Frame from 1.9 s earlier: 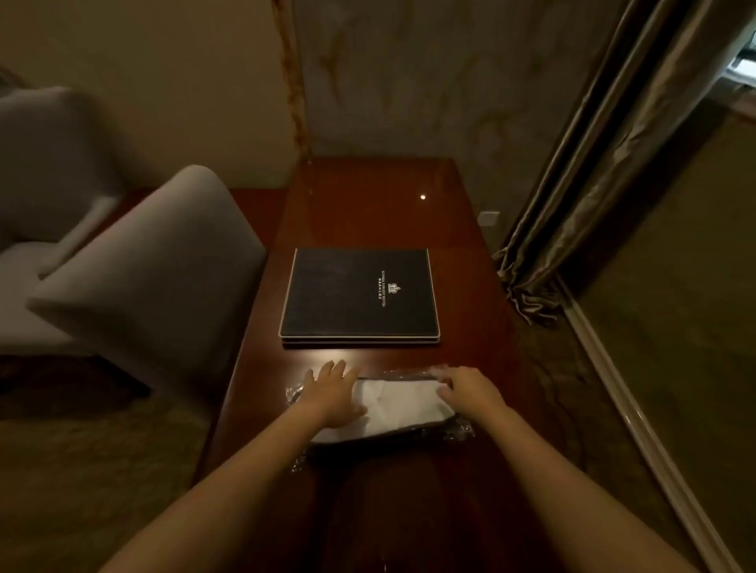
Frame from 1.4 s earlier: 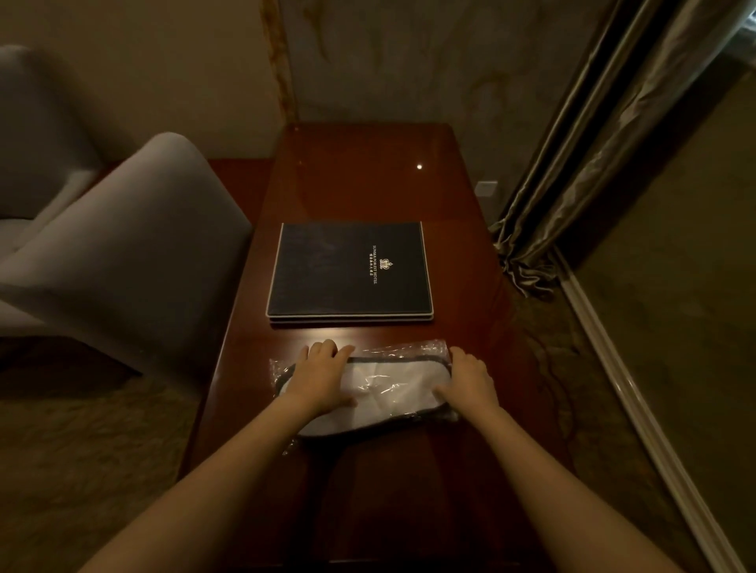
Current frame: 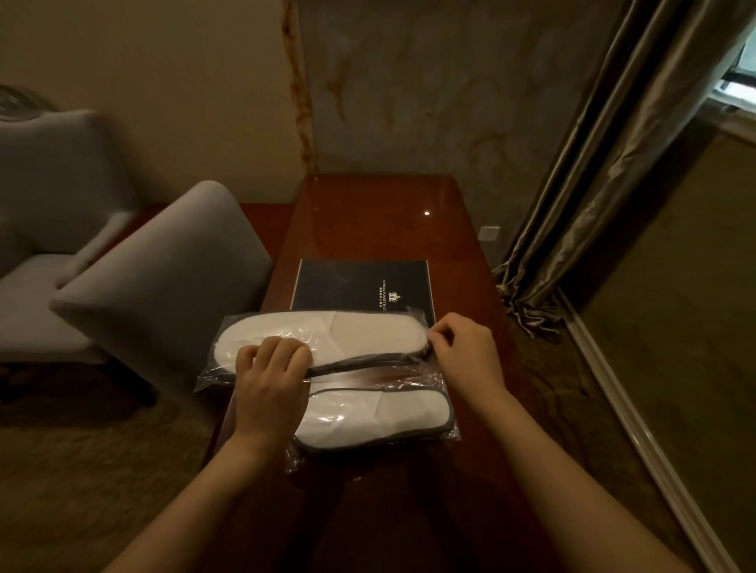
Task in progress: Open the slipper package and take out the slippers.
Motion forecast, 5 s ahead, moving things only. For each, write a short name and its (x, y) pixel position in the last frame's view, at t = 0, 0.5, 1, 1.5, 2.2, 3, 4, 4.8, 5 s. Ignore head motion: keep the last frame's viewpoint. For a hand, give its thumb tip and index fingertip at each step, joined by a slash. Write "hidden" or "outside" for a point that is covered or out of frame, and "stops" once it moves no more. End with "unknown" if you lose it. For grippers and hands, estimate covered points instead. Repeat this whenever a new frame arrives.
white slipper with dark trim: (321, 340) (341, 332) (360, 329) (348, 356) (373, 349) (450, 340) (431, 267) (386, 289) (383, 292)
clear plastic bag: (317, 344) (339, 339) (364, 336) (353, 358) (351, 353) (337, 353) (331, 325) (315, 323) (315, 323)
left hand: (300, 374)/(301, 364) (320, 366)/(319, 357) (292, 341)/(280, 335) (284, 358)/(270, 345) (266, 358)/(258, 342) (277, 380)/(268, 364) (301, 367)/(295, 372) (400, 442)/(390, 374) (399, 442)/(393, 371)
right hand: (431, 332)/(428, 338) (423, 320)/(425, 329) (436, 318)/(438, 306) (444, 333)/(447, 319) (442, 339)/(438, 316) (473, 327)/(464, 304) (462, 291)/(465, 278) (416, 317)/(425, 305) (446, 343)/(447, 338)

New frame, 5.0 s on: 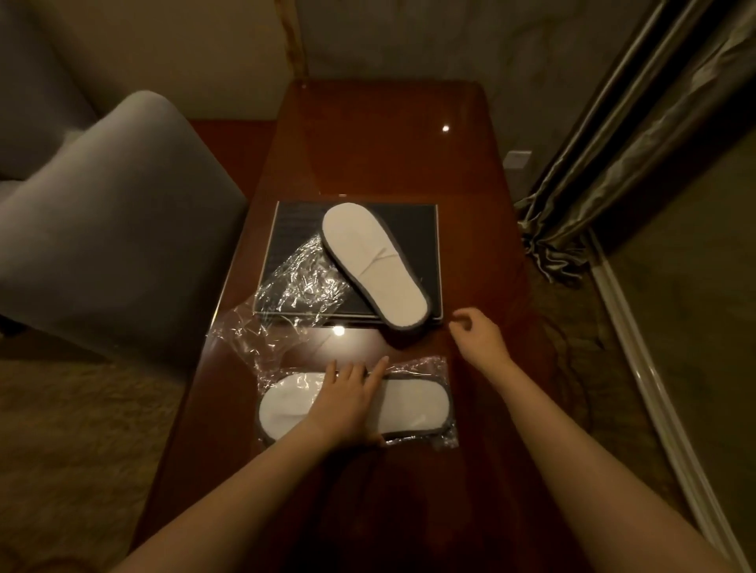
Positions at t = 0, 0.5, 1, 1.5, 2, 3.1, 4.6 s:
stacked pair of white slippers: (357, 406) (351, 397) (341, 355) (324, 350) (332, 403) (317, 424) (454, 389)
clear plastic bag: (359, 408) (351, 393) (345, 345) (330, 339) (344, 380) (332, 385) (282, 417)
left hand: (386, 441)/(384, 353) (384, 428)/(366, 335) (330, 374)/(330, 357) (336, 379)/(338, 346) (367, 365)/(343, 355) (341, 372)/(322, 356) (305, 402)/(295, 393)
right hand: (451, 321)/(453, 311) (435, 343)/(425, 362) (422, 352)/(410, 327) (427, 343)/(427, 311) (421, 348)/(423, 293) (445, 310)/(439, 329) (470, 361)/(454, 352)

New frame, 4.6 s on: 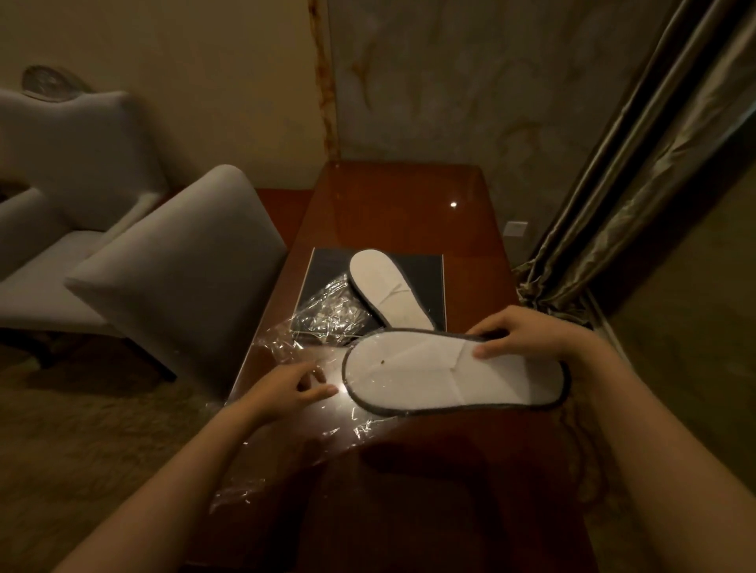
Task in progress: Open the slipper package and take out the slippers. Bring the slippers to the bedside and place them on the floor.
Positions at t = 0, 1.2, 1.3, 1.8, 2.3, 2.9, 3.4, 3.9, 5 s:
white slipper with dark trim: (391, 292) (396, 288) (396, 289) (411, 270) (98, 327) outside outside outside outside
stacked pair of white slippers: (454, 372) (451, 319) (450, 321) (458, 286) (237, 269) outside outside outside outside
clear plastic bag: (301, 434) (362, 452) (362, 452) (362, 452) (362, 452) hidden hidden hidden hidden
left hand: (334, 390)/(326, 386) (392, 314)/(379, 317) (395, 312)/(381, 313) (405, 296)/(407, 291) (142, 353)/(138, 323) outside outside outside outside
right hand: (466, 351)/(454, 346) (466, 329)/(464, 327) (465, 331)/(463, 330) (472, 301)/(467, 297) (253, 283)/(256, 277) outside outside outside outside

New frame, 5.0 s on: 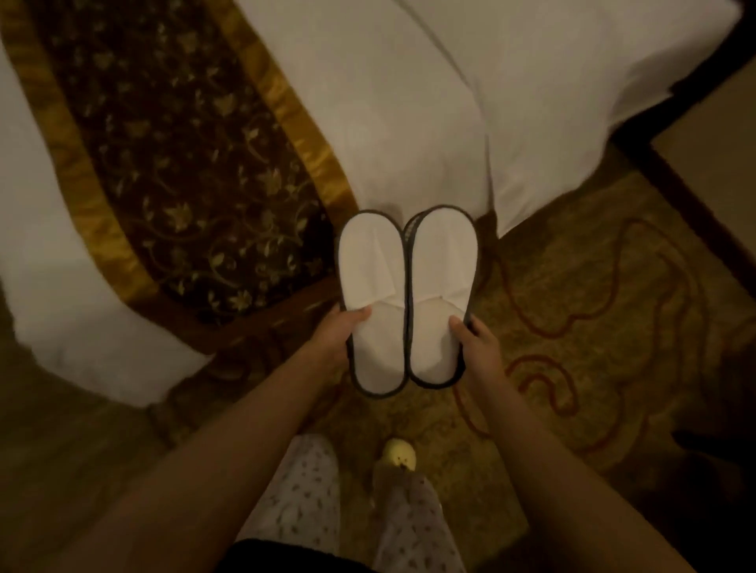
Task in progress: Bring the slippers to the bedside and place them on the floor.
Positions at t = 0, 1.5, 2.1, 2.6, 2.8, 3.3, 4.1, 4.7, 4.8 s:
white slipper with dark trim: (373, 302) (321, 347) (250, 359) outside outside outside outside outside outside
stacked pair of white slippers: (441, 295) (358, 318) hidden hidden hidden hidden hidden hidden hidden
left hand: (373, 310)/(365, 301) (317, 349)/(310, 343) (248, 356)/(252, 335) outside outside outside outside outside outside
right hand: (450, 319)/(448, 313) (365, 323)/(372, 313) (282, 331)/(267, 321) outside outside outside outside outside outside

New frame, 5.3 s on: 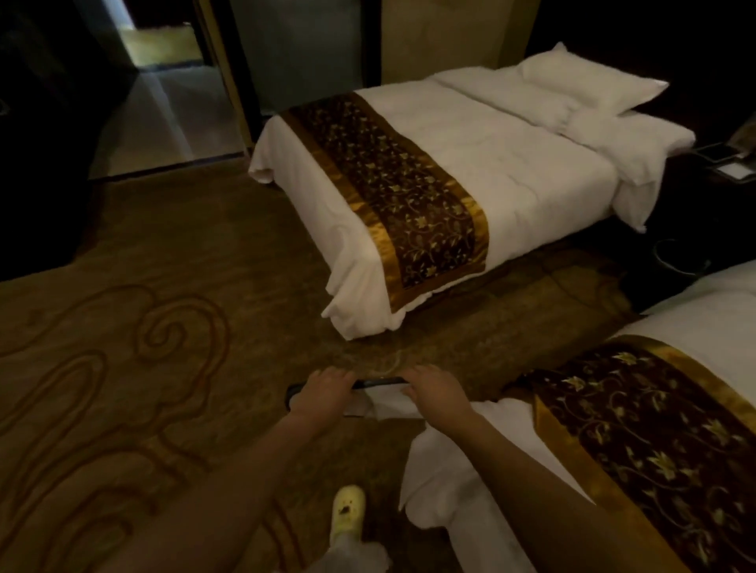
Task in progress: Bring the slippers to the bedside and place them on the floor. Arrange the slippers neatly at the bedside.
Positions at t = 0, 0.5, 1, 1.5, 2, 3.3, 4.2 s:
white slipper with dark trim: (366, 397) (427, 288) (496, 241) (543, 269) (545, 336) (553, 344) (553, 344)
white slipper with dark trim: hidden hidden hidden hidden (532, 325) (534, 336) (517, 359)
left hand: (351, 387)/(355, 378) (422, 277)/(421, 281) (490, 235)/(492, 239) (545, 261)/(541, 264) (531, 334)/(532, 335) (529, 330)/(532, 339) (504, 335)/(506, 330)
right hand: (402, 384)/(399, 374) (459, 281)/(456, 276) (521, 234)/(517, 232) (568, 249)/(589, 235) (546, 335)/(554, 342) (542, 357)/(544, 346) (537, 378)/(542, 383)

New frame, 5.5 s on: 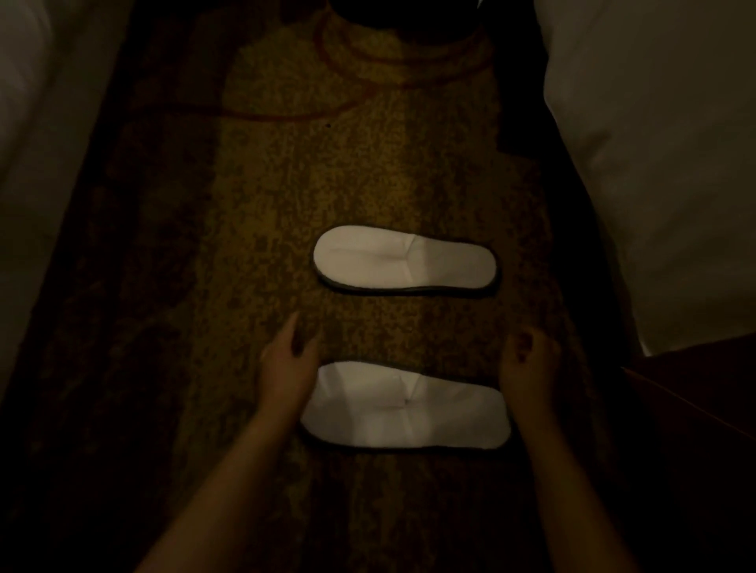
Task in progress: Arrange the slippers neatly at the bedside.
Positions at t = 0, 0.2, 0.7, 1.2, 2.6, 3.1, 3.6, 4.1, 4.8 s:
left hand: (314, 337)/(295, 309) (325, 384)/(307, 357) (327, 376)/(304, 347) unknown
right hand: (514, 335)/(519, 325) (509, 368)/(511, 358) (487, 365)/(498, 353) unknown

